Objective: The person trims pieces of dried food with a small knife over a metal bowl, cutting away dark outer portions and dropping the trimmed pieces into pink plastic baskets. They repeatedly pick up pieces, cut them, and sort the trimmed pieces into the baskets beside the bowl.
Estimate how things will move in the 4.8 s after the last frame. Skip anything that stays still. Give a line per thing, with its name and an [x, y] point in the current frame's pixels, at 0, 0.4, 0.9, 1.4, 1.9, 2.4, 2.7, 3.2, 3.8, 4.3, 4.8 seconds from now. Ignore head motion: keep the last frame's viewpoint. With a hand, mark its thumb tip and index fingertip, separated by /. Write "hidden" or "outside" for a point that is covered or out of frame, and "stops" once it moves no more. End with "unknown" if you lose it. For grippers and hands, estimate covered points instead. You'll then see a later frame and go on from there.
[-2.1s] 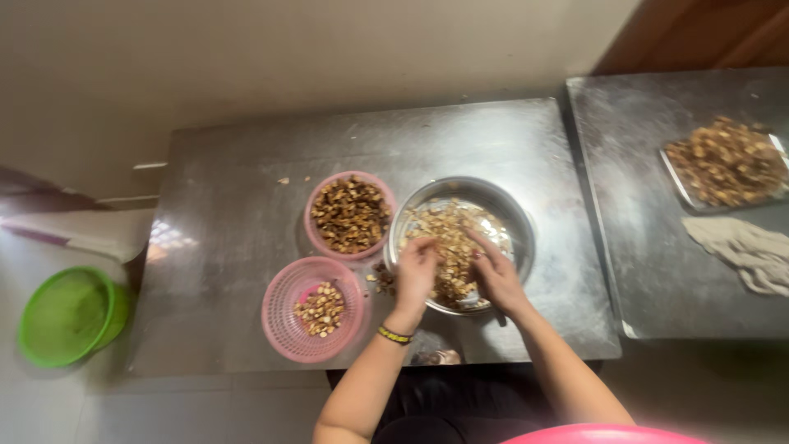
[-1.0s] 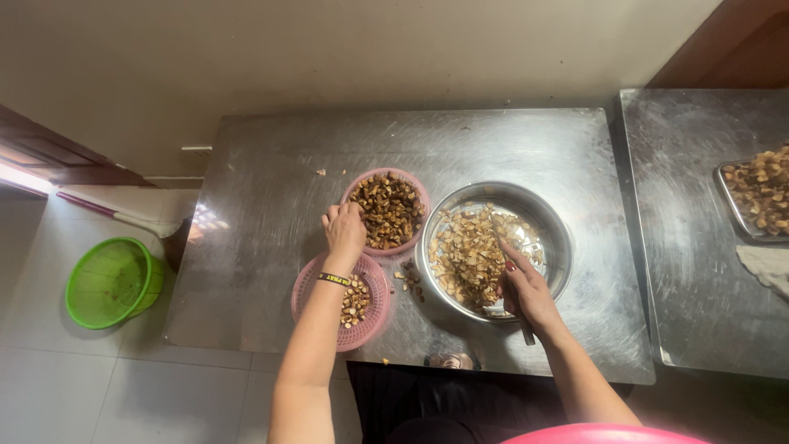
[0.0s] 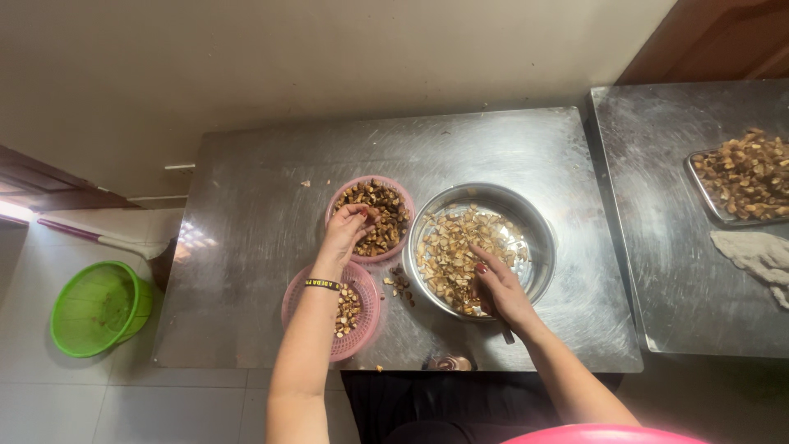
small kitchen knife: [493, 294] [472, 264] [523, 266] [551, 291] [539, 256] [567, 269] [573, 252] [542, 249] [567, 250] [537, 251] [559, 253]
small dried food piece: [370, 218] [442, 239] [498, 252] [520, 251] [511, 242] [536, 232] [543, 229] [514, 236] [519, 231] [508, 238] [511, 231]
left hand: [370, 201]/[372, 195] [445, 230]/[452, 220] [506, 257]/[508, 240] [523, 257]/[525, 243] [521, 245]/[524, 233] [533, 239]/[534, 230] [533, 234]/[540, 225] [525, 240]/[527, 231] [513, 235]/[515, 227] [517, 243]/[520, 236] [504, 236]/[505, 229]
right hand: [482, 271]/[473, 246] [472, 279]/[471, 241] [524, 283]/[524, 248] [548, 273]/[535, 252] [539, 273]/[541, 237] [564, 249]/[550, 231] [572, 242]/[567, 221] [542, 264]/[545, 232] [567, 237]/[552, 223] [535, 263]/[537, 233] [557, 240]/[544, 223]

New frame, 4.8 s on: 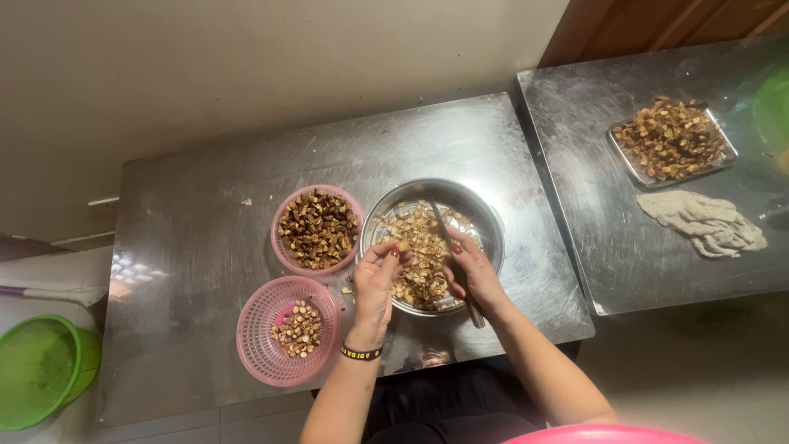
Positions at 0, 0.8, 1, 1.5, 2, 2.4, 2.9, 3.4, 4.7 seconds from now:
small kitchen knife: [456, 263] [434, 265] [455, 253] [423, 255] [430, 265] [443, 279] [414, 259] [441, 261] [394, 275]
left hand: [396, 252]/[397, 244] [412, 244]/[410, 238] [402, 243]/[402, 234] [407, 245]/[413, 235] [410, 249]/[414, 237] [411, 250]/[412, 240] [398, 246]/[403, 238] [390, 247]/[394, 240] [322, 245]/[326, 239]
right hand: [451, 249]/[438, 230] [433, 256]/[418, 239] [453, 239]/[437, 222] [425, 271]/[423, 234] [430, 273]/[424, 238] [435, 260]/[424, 239] [417, 273]/[410, 237] [436, 251]/[425, 230] [383, 255]/[377, 232]

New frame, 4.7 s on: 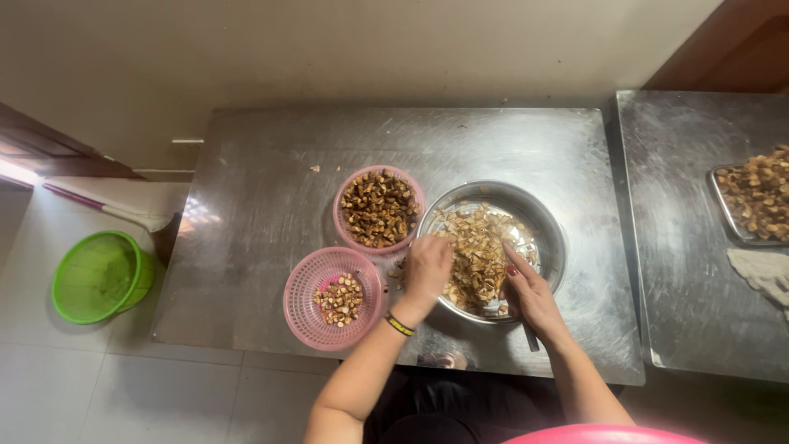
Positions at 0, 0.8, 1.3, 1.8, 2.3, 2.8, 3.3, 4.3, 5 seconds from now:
small kitchen knife: [519, 294] [515, 317] [438, 328] [447, 335] [498, 331] [549, 323] [575, 317] [547, 301] [571, 303]
small dried food piece: hidden [438, 257] [412, 313] [417, 321] [469, 294] [527, 297] [537, 282] [525, 282] [530, 269]
left hand: [450, 245]/[453, 240] [436, 261]/[436, 253] [412, 319]/[413, 307] [417, 323]/[416, 317] [467, 297]/[467, 285] [532, 298]/[538, 290] [532, 286]/[535, 277] [532, 281]/[538, 273] [526, 270]/[533, 263]
right hand: [512, 271]/[507, 245] [507, 286]/[500, 255] [439, 337]/[430, 304] [436, 320]/[425, 302] [497, 327]/[487, 299] [546, 330]/[553, 294] [567, 299]/[560, 275] [548, 312]/[548, 279] [564, 292]/[564, 266]

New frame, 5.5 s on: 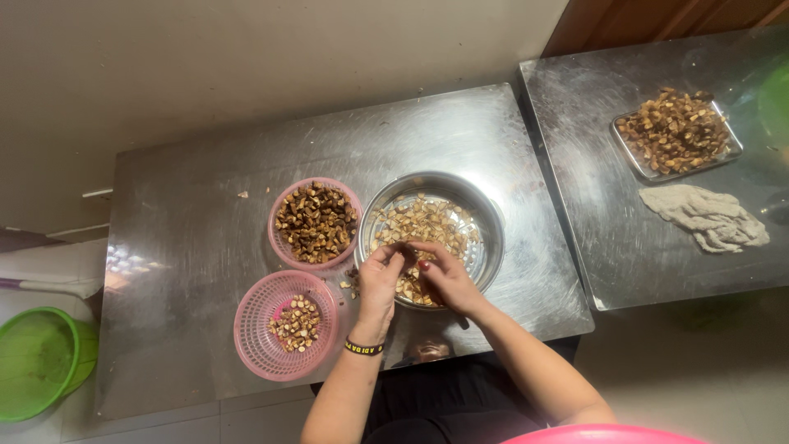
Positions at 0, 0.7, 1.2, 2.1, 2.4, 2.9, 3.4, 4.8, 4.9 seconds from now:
small kitchen knife: [434, 281] [416, 261] [416, 264] [454, 264] [421, 259] [438, 278] [456, 258] [437, 217] [433, 204]
left hand: [401, 252]/[406, 242] [403, 248]/[408, 239] [395, 245]/[403, 236] [398, 240]/[403, 233] [399, 237]/[409, 232] [405, 243]/[412, 236] [395, 239]/[400, 228] [300, 161]/[295, 154] [301, 153]/[301, 144]
right hand: [422, 264]/[412, 243] [416, 268]/[411, 240] [418, 277]/[411, 239] [442, 243]/[433, 223] [426, 271]/[414, 234] [426, 256]/[415, 235] [452, 241]/[441, 219] [433, 204]/[419, 194] [429, 192]/[415, 182]

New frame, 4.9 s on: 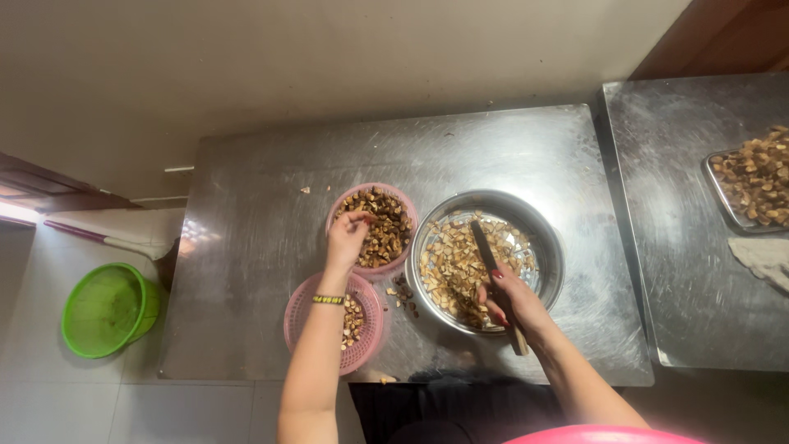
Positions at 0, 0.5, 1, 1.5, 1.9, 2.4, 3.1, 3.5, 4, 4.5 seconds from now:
small kitchen knife: [498, 286] [443, 268] [433, 295] [432, 306] [439, 309] [457, 328] [437, 306] [447, 312] [456, 314] [435, 307]
small dried food piece: [369, 220] [421, 259] [417, 287] [417, 298] [422, 300] [428, 292] [421, 297] [433, 297] [430, 293] [417, 294]
left hand: [372, 215]/[373, 205] [425, 256]/[434, 244] [425, 286]/[431, 265] [423, 297]/[429, 279] [427, 301]/[433, 283] [428, 297]/[432, 282] [428, 299]/[433, 286] [435, 302]/[440, 284] [429, 297]/[438, 285] [425, 294]/[433, 274]
right hand: [497, 275]/[481, 258] [449, 281]/[441, 248] [439, 311]/[437, 279] [437, 318]/[436, 285] [439, 321]/[439, 288] [449, 307]/[441, 286] [436, 317]/[437, 287] [447, 315]/[441, 293] [458, 304]/[444, 291] [442, 321]/[434, 285]

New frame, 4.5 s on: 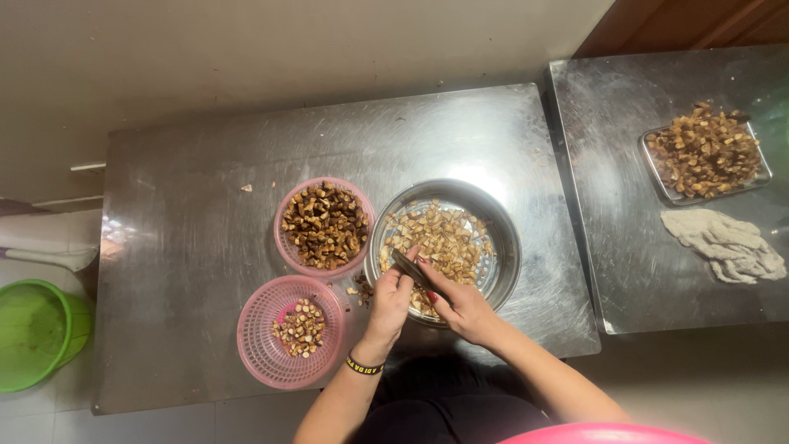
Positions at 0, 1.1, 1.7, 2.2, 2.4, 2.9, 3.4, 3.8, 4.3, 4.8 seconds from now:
small kitchen knife: [425, 284] [426, 286] [445, 288] [426, 278] [426, 275] [458, 287] [424, 273] [449, 280] [419, 278] [422, 275]
small dried food piece: [403, 271] [400, 272] [413, 258] [403, 263] [403, 261] [408, 249] [401, 260] [412, 254] [396, 264] [401, 262]
left hand: [412, 271]/[418, 249] [408, 268]/[414, 252] [412, 265]/[417, 253] [410, 263]/[415, 247] [411, 263]/[416, 247] [404, 257]/[408, 244] [410, 260]/[417, 248] stops
right hand: [433, 298]/[423, 260] [431, 297]/[420, 262] [444, 273]/[427, 255] [430, 291]/[422, 253] [430, 290]/[423, 252] [446, 264]/[438, 240] [427, 286]/[422, 251] [447, 266]/[432, 248] [423, 293]/[415, 254] [424, 288]/[420, 252]

